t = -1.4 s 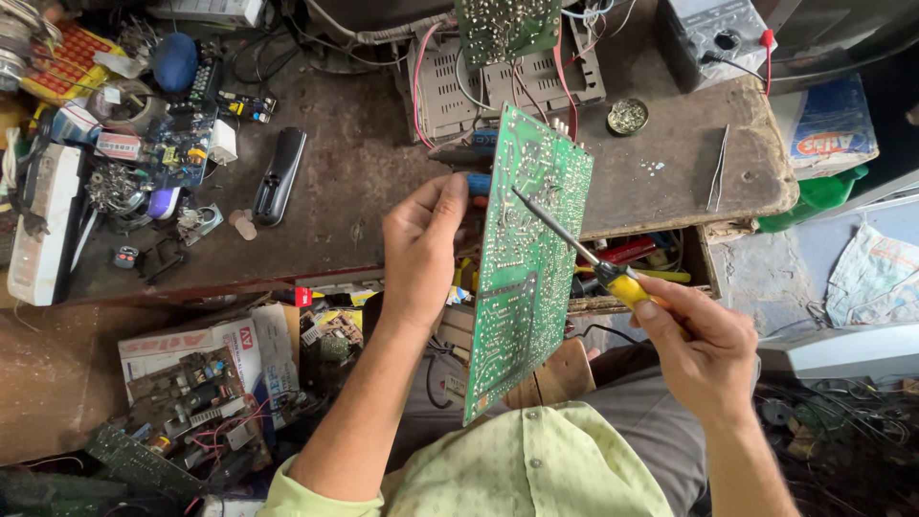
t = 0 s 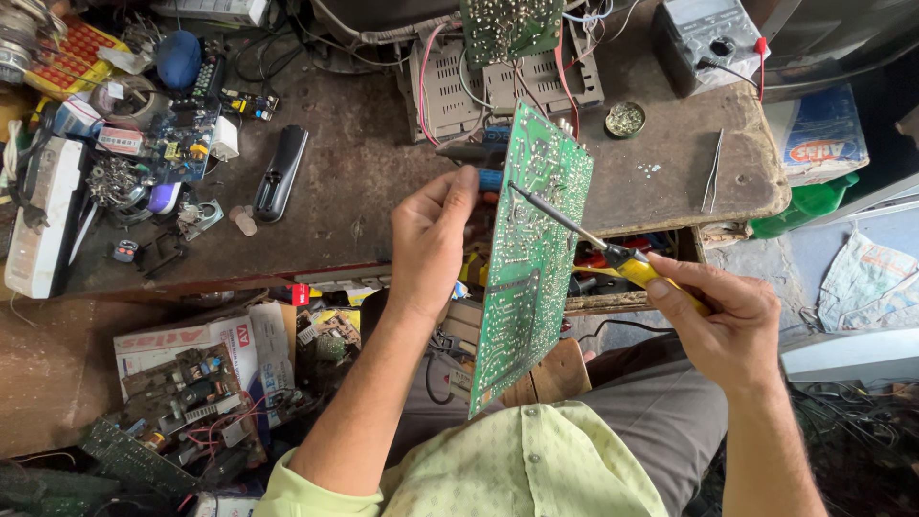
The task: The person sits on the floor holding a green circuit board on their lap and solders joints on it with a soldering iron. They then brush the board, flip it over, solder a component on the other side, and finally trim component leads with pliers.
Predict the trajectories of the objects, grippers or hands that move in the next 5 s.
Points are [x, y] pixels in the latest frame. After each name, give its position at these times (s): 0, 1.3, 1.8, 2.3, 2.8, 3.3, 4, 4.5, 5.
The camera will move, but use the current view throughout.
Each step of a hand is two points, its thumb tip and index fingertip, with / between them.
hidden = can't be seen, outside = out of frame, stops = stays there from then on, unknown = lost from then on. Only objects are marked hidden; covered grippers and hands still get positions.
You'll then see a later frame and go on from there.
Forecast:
yellow-handled soldering iron: [622, 260] [653, 255] [636, 263] [636, 265] [646, 253] stops
left hand: [468, 173]/[497, 181] [473, 178]/[502, 186] [471, 176]/[500, 190] [474, 174]/[502, 186] [477, 180]/[500, 183] [486, 187]/[500, 179] [478, 180]/[496, 185] [481, 181]/[495, 181] [498, 191]/[503, 188]
right hand: [654, 286]/[659, 259] [683, 281]/[688, 257] [665, 288]/[671, 262] [667, 293]/[674, 266] [680, 280]/[687, 253] [671, 271]/[675, 243] [676, 271]/[682, 244] stops

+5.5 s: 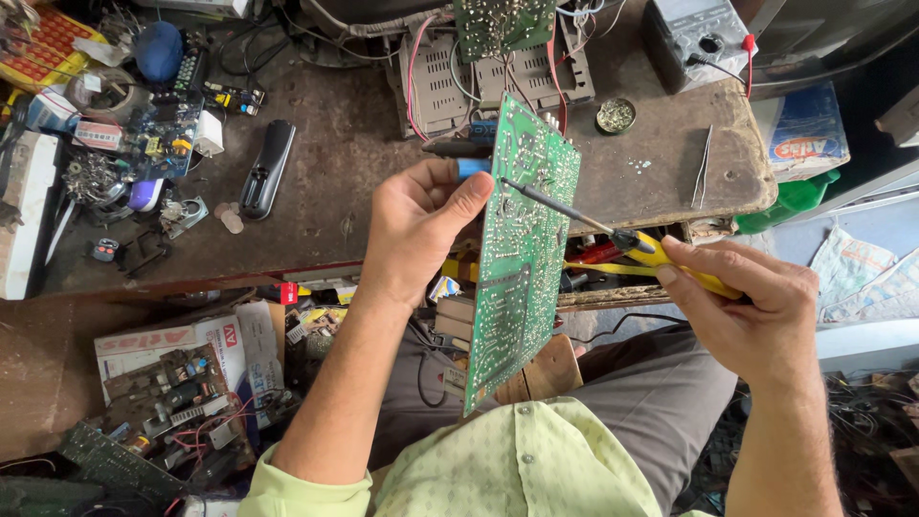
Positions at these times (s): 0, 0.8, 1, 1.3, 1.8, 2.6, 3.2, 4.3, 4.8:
large green circuit board: [523, 250] [511, 245] [504, 240] [507, 237] [498, 231] [498, 241] [521, 260] stops
yellow-handled soldering iron: [635, 244] [646, 240] [681, 230] [716, 220] [685, 225] [645, 148] [644, 46] stops
small blue capacitor: [472, 168] [448, 158] [438, 154] [442, 151] hidden hidden [485, 145] [481, 154] [472, 154]
left hand: [482, 182]/[483, 183] [462, 175]/[458, 179] [455, 170]/[451, 175] [455, 168]/[449, 169] [427, 127]/[436, 171] [439, 133]/[480, 163] [493, 145]/[494, 192] [497, 149]/[474, 189] [480, 157]/[465, 146]
right hand: [666, 270]/[671, 240] [680, 270]/[687, 240] [707, 257]/[719, 237] [719, 248]/[733, 232] [690, 253]/[697, 235] [587, 214]/[611, 201] [556, 141]/[604, 110] [564, 143]/[608, 115] [566, 146]/[606, 113]

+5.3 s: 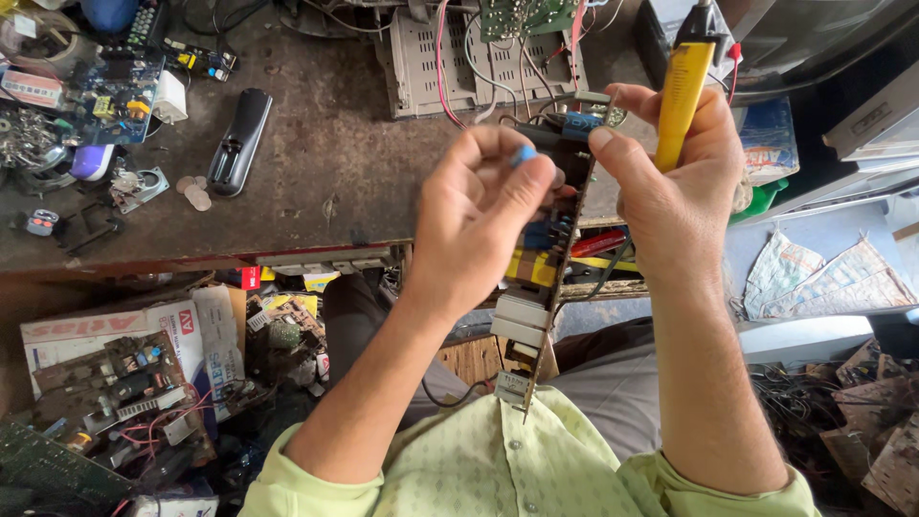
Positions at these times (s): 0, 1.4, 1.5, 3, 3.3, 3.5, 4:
large green circuit board: [557, 256] [449, 212] [449, 211] [488, 218] stops
yellow-handled soldering iron: [694, 43] [564, 217] [566, 213] [682, 234] [728, 271] [753, 284] [651, 320]
small blue capacitor: [524, 154] [318, 180] [315, 179] [532, 194] [560, 206] stops
left hand: [535, 162]/[528, 148] [312, 177]/[312, 172] [309, 180]/[310, 174] [531, 202]/[533, 175] [559, 208]/[563, 191] stops
right hand: [607, 136]/[650, 112] [540, 251]/[544, 251] [541, 249]/[543, 244] [695, 259]/[705, 233] [733, 329]/[744, 295] [769, 338]/[782, 301] [669, 339]/[682, 323]

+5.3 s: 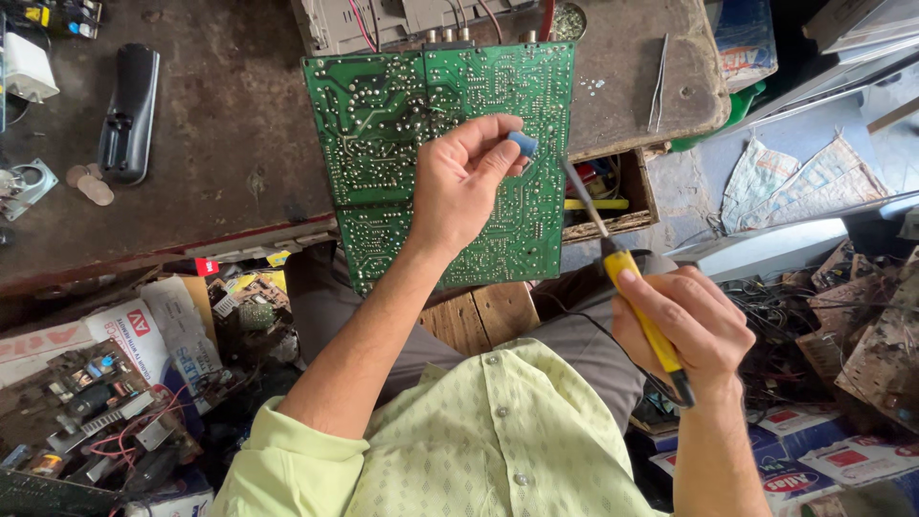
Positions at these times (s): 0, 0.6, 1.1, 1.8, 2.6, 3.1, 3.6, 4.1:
yellow-handled soldering iron: [617, 261] [638, 277] [642, 278] [665, 268] [611, 243] hidden hidden hidden
small blue capacitor: [521, 144] [537, 145] [539, 148] [530, 142] [520, 137] [392, 117] [376, 133] hidden
left hand: [515, 142]/[521, 121] [526, 129]/[529, 147] [531, 129]/[531, 151] [518, 129]/[523, 148] [509, 147]/[512, 110] [384, 135]/[376, 98] [366, 150]/[355, 116] [469, 128]/[465, 100]
right hand: [630, 288]/[630, 268] [651, 300]/[663, 285] [654, 307]/[665, 289] [682, 296]/[694, 282] [590, 248]/[589, 239] [492, 161]/[493, 157] [553, 181]/[559, 178] [885, 347]/outside

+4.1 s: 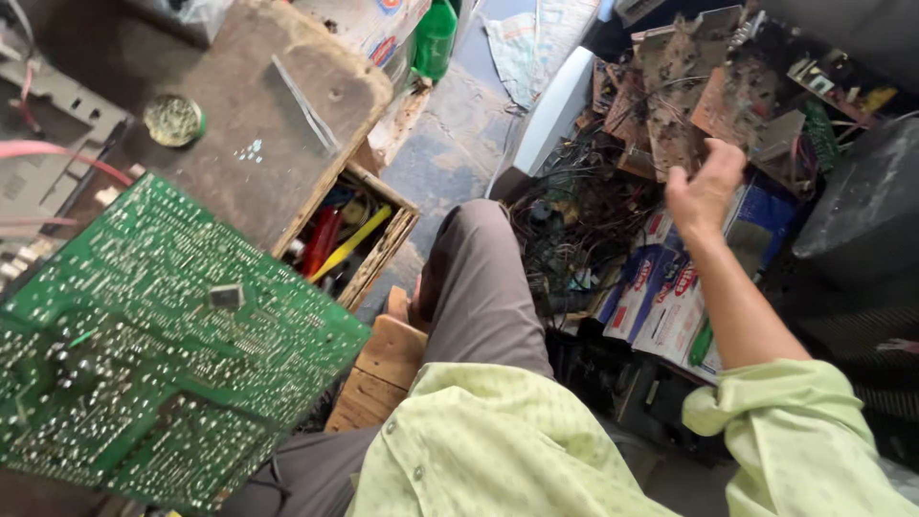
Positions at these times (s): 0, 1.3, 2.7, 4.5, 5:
small blue capacitor: hidden hidden [30, 407] outside [465, 42]
left hand: [146, 377]/[107, 366] [478, 258]/[477, 244] [106, 388]/[85, 379] outside [457, 39]/[455, 44]
right hand: [674, 155]/[711, 124] [542, 389]/[537, 371] outside unknown

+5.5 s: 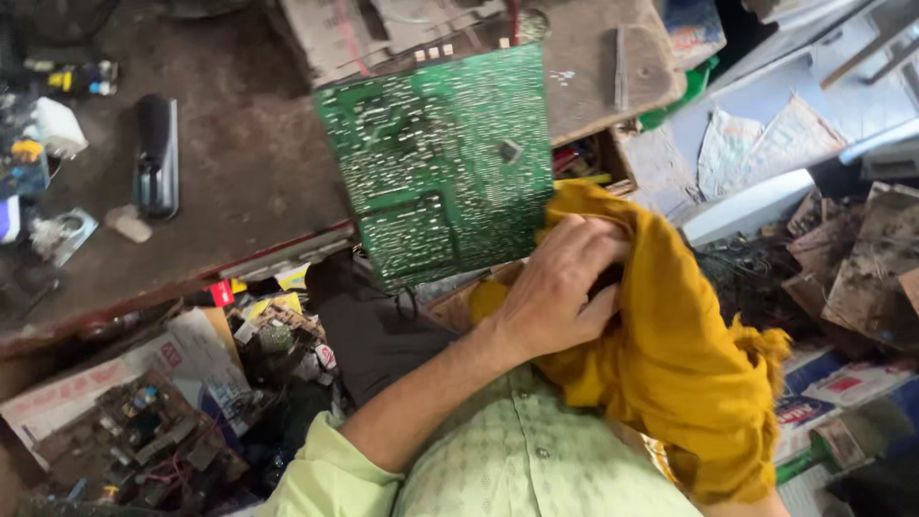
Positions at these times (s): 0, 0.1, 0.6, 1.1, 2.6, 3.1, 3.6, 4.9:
mustard yellow cloth: [668, 337] [650, 352] [704, 309] [764, 236] [606, 249] [609, 231] [618, 247] [624, 227]
left hand: [627, 285]/[632, 245] [608, 278]/[609, 224] [754, 254]/[685, 152] [673, 309]/[678, 285] [538, 231]/[502, 172] [549, 230]/[516, 162] [554, 245]/[545, 170] [552, 222]/[547, 189]
right hand: [646, 277]/[682, 235] [634, 290]/[670, 247] [682, 279]/[717, 224] [692, 252]/[714, 187] [535, 257]/[544, 193] [551, 203]/[563, 145] [559, 227]/[558, 168] [557, 220]/[551, 159]

